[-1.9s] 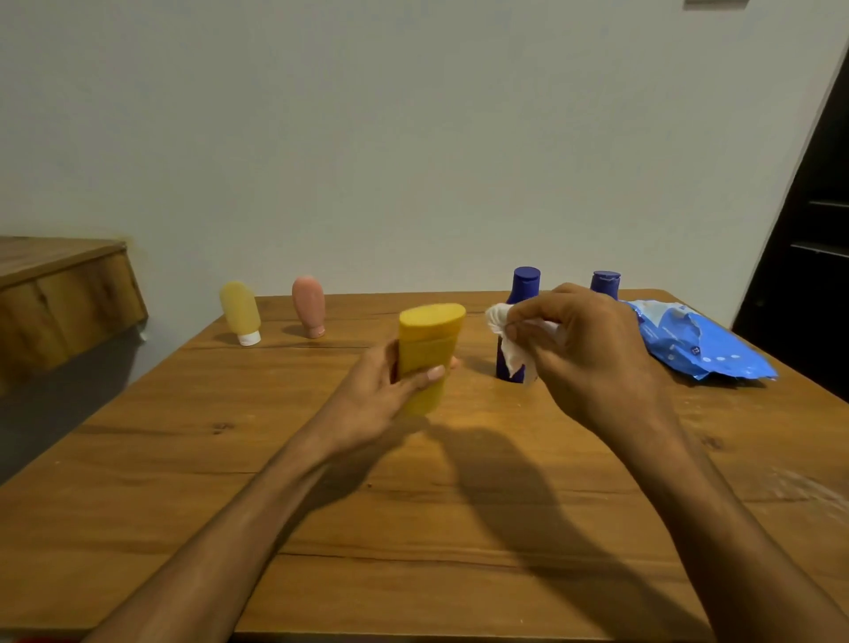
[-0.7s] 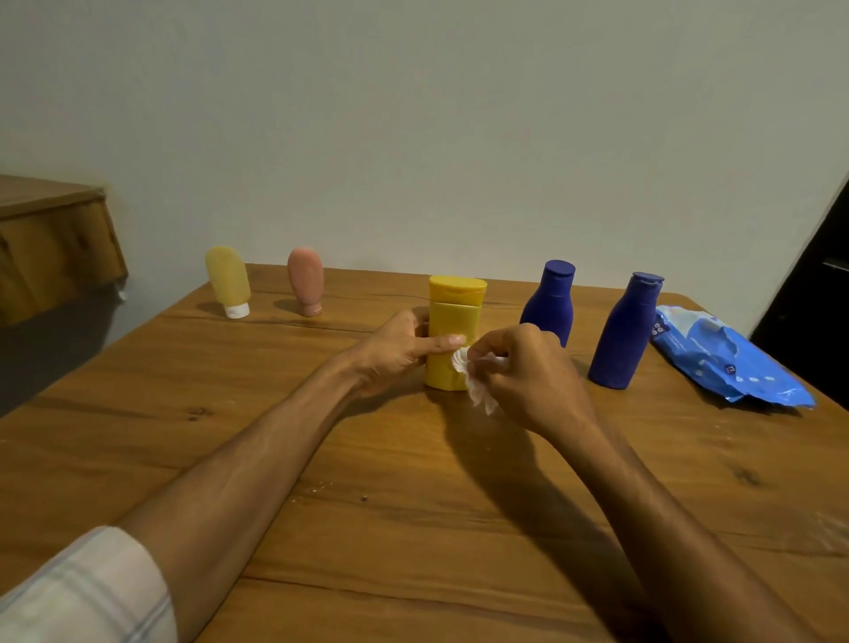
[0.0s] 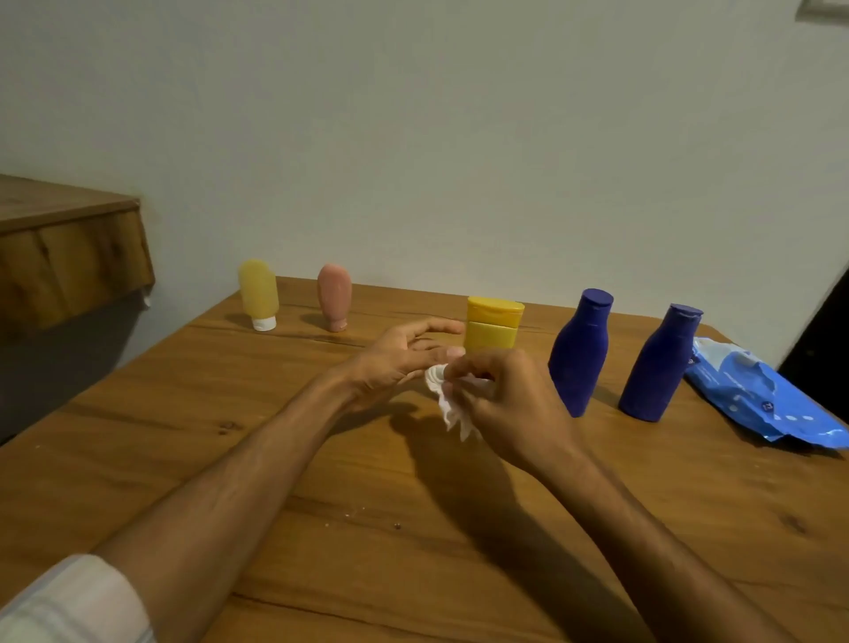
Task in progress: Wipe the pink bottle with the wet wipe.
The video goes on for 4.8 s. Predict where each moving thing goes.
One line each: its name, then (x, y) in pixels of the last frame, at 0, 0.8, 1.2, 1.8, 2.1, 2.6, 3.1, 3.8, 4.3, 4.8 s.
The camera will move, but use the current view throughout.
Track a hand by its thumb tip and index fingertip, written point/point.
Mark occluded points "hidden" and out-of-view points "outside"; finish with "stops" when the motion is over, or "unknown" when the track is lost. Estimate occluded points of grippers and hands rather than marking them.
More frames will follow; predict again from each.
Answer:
pink bottle: (334, 296) (336, 295) (337, 285) (424, 332) (485, 358) (520, 406) (516, 389) (522, 404) (529, 421) (529, 432)
white wet wipe: (448, 396) (341, 340) (350, 335) (462, 357) (521, 379) (542, 399) (491, 431) (499, 405) (535, 391) (542, 387)
left hand: (462, 355)/(464, 333) (348, 322)/(332, 300) (359, 313)/(326, 283) (453, 393)/(412, 291) (520, 427)/(480, 322) (535, 472)/(517, 373) (522, 475)/(515, 372) (523, 475)/(520, 393) (533, 481)/(525, 393) (552, 489)/(524, 389)
right hand: (445, 383)/(438, 367) (348, 326)/(347, 318) (357, 318)/(358, 307) (464, 345)/(465, 318) (525, 365)/(525, 338) (544, 395)/(542, 360) (493, 452)/(476, 412) (501, 435)/(500, 400) (540, 395)/(539, 364) (550, 386)/(551, 354)

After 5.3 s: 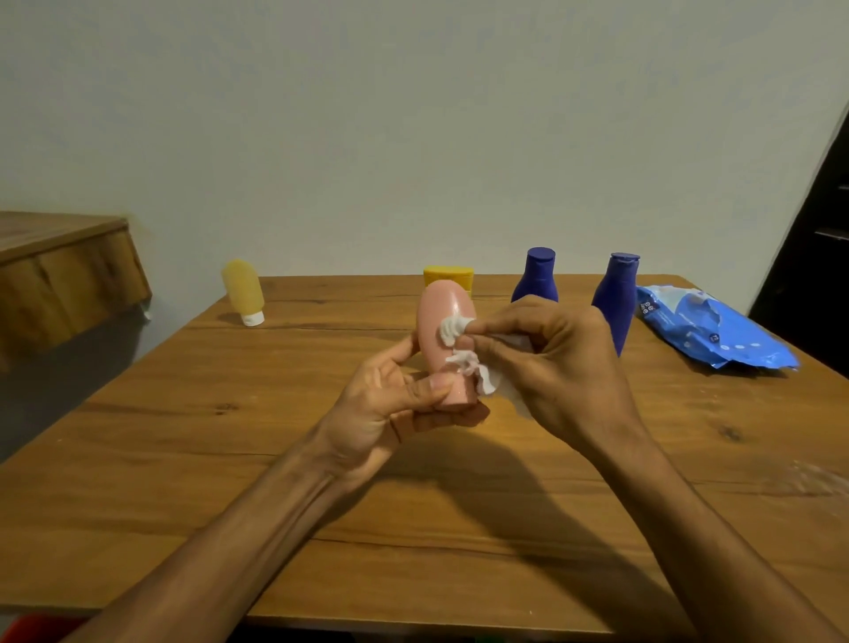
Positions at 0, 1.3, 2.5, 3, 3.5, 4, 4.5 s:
pink bottle: (447, 343) (455, 351) (471, 368) (455, 348) (455, 343) (440, 333) (473, 371)
white wet wipe: (466, 351) (485, 334) (483, 325) (466, 344) (481, 328) (465, 353) (501, 316)
left hand: (465, 389)/(457, 331) (468, 400)/(469, 340) (478, 415)/(476, 341) (476, 402)/(465, 330) (461, 388)/(473, 336) (454, 377)/(457, 326) (479, 430)/(484, 366)
right hand: (466, 339)/(465, 319) (481, 315)/(487, 299) (488, 319)/(489, 290) (469, 331)/(471, 305) (480, 314)/(482, 289) (466, 344)/(455, 312) (503, 301)/(498, 276)

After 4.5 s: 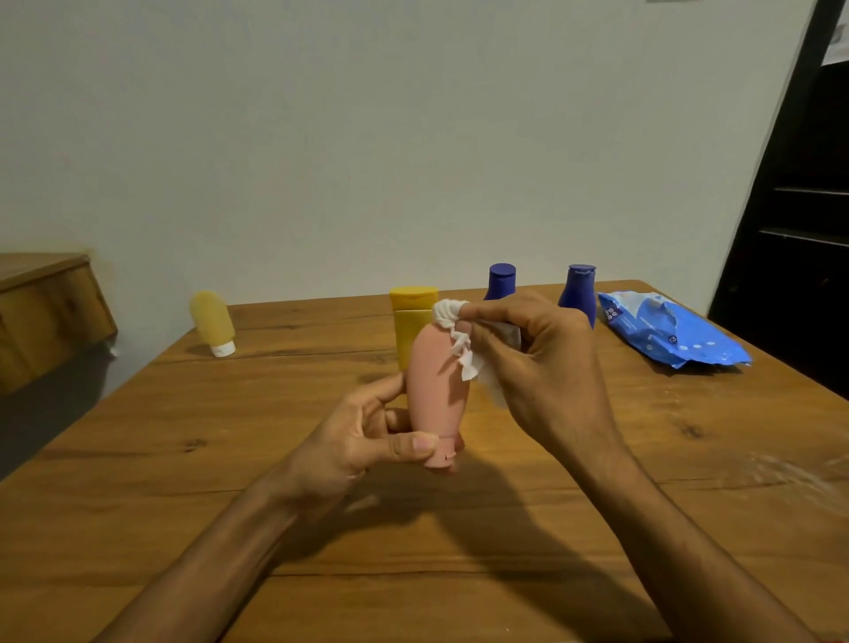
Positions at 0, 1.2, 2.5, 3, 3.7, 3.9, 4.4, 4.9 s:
pink bottle: (438, 391) (428, 378) (416, 366) (385, 346) (374, 330) (376, 323) (385, 324) (394, 322)
white wet wipe: (460, 335) (417, 372) (432, 372) (457, 362) (429, 390) (429, 384) (430, 381) (433, 376)
left hand: (444, 450)/(450, 385) (440, 423)/(434, 360) (433, 412)/(424, 353) (397, 377)/(404, 337) (400, 383)/(400, 324) (392, 358)/(394, 320) (399, 373)/(399, 334) (403, 371)/(405, 335)
right hand: (462, 322)/(456, 297) (418, 385)/(412, 346) (431, 359)/(424, 332) (452, 336)/(447, 319) (415, 363)/(413, 348) (416, 357)/(416, 344) (419, 357)/(417, 341) (425, 352)/(424, 333)

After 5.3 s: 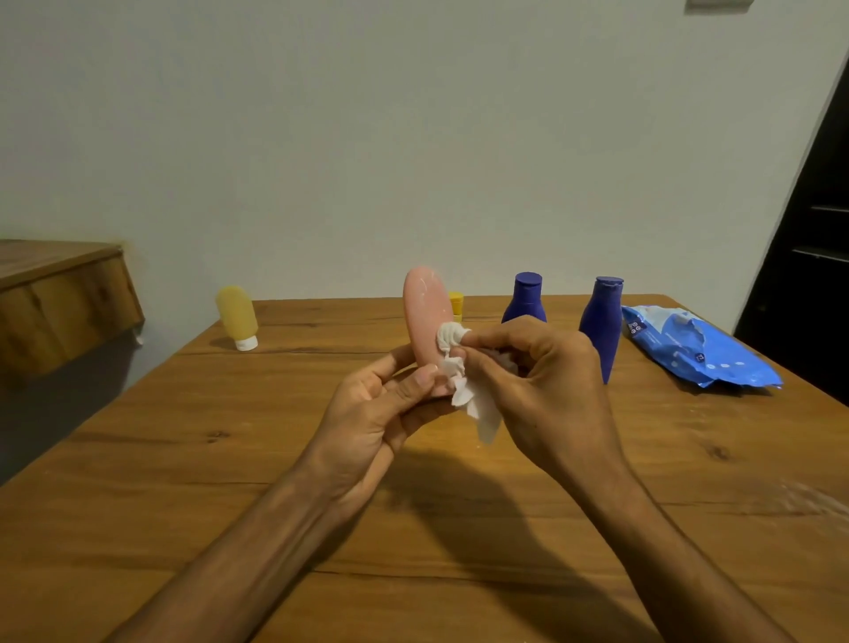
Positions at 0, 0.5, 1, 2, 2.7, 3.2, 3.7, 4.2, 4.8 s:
pink bottle: (428, 329) (413, 321) (417, 323) (413, 318) (429, 343) (447, 373) (444, 359) (458, 388) (471, 348)
white wet wipe: (463, 374) (449, 394) (463, 377) (450, 399) (452, 382) (446, 374) (432, 383) (467, 347) (497, 388)
left hand: (430, 376)/(436, 344) (421, 372)/(423, 335) (426, 369)/(433, 337) (420, 366)/(428, 335) (441, 388)/(442, 345) (461, 419)/(461, 379) (454, 411)/(456, 374) (481, 429)/(472, 388) (471, 412)/(471, 356)
right hand: (459, 353)/(456, 332) (435, 369)/(436, 351) (456, 354)/(456, 338) (439, 371)/(438, 355) (452, 366)/(446, 342) (452, 374)/(444, 351) (435, 407)/(432, 369) (469, 356)/(464, 324) (494, 352)/(477, 328)

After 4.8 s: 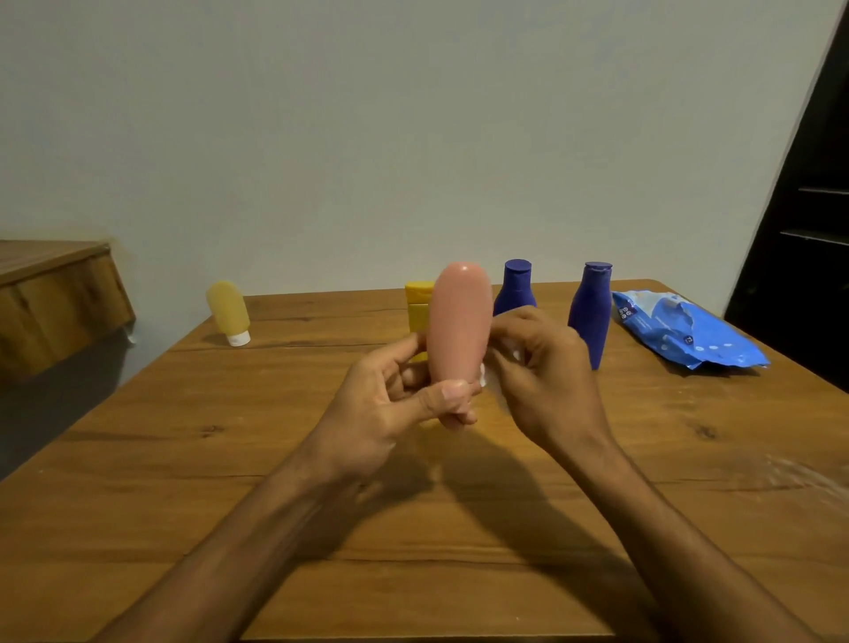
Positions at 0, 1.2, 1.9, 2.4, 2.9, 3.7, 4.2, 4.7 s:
pink bottle: (459, 335) (444, 357) (445, 350) (439, 348) (438, 347) (441, 355) (402, 338) (390, 337)
white wet wipe: (487, 375) (463, 353) (430, 384) (425, 387) (462, 332) (466, 335) (464, 360) (418, 385)
left hand: (460, 399)/(460, 344) (448, 400)/(462, 375) (448, 406)/(455, 384) (445, 403)/(449, 376) (440, 384)/(453, 356) (445, 387)/(458, 364) (407, 350)/(433, 341) (396, 343)/(430, 338)
right hand: (483, 340)/(466, 316) (467, 348)/(451, 321) (432, 392)/(412, 359) (434, 401)/(416, 371) (474, 325)/(463, 301) (474, 331)/(464, 303) (463, 343)/(452, 321) (414, 383)/(414, 352)

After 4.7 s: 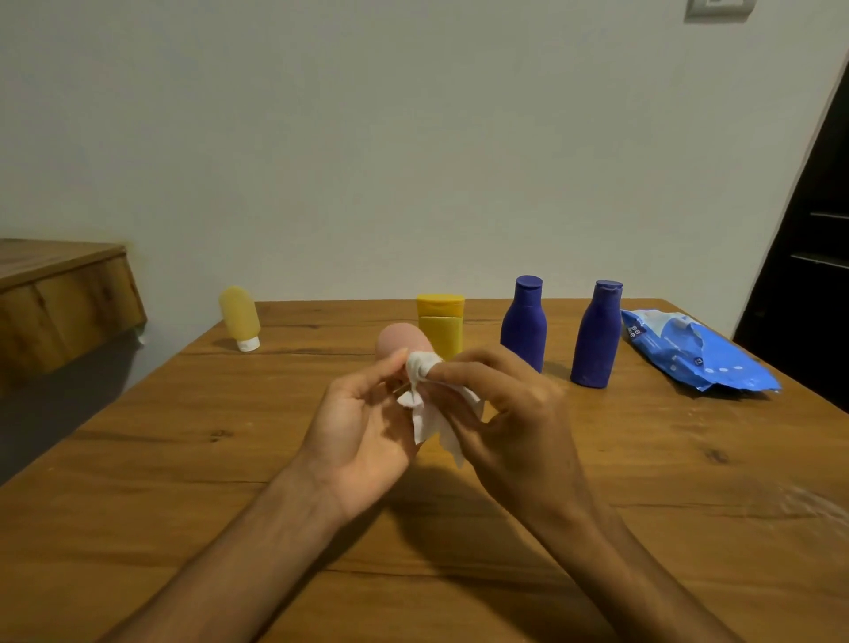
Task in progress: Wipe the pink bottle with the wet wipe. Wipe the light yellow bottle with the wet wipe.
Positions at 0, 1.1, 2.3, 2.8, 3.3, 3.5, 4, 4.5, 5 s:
pink bottle: (403, 349) (412, 325) (355, 361) (347, 356) stops
light yellow bottle with white cap: (240, 318) (240, 318) (240, 318) (240, 318) (240, 318) (240, 318) (237, 313) (216, 263) (329, 261)
white wet wipe: (430, 398) (449, 383) (381, 399) (346, 405) (247, 389) (225, 386) (216, 375) (222, 319) (360, 303)
left hand: (409, 355)/(442, 351) (425, 362)/(433, 336) (364, 389)/(360, 356) (350, 400)/(356, 360) (244, 357)/(224, 338) (258, 348)/(219, 325) (265, 337)/(232, 322) (246, 288)/(221, 272) (358, 294)/(339, 264)
right hand: (426, 395)/(427, 365) (448, 368)/(439, 343) (375, 376)/(376, 368) (337, 382)/(339, 375) (246, 366)/(243, 358) (228, 360)/(226, 352) (220, 351)/(217, 342) (226, 293)/(227, 280) (361, 274)/(367, 255)

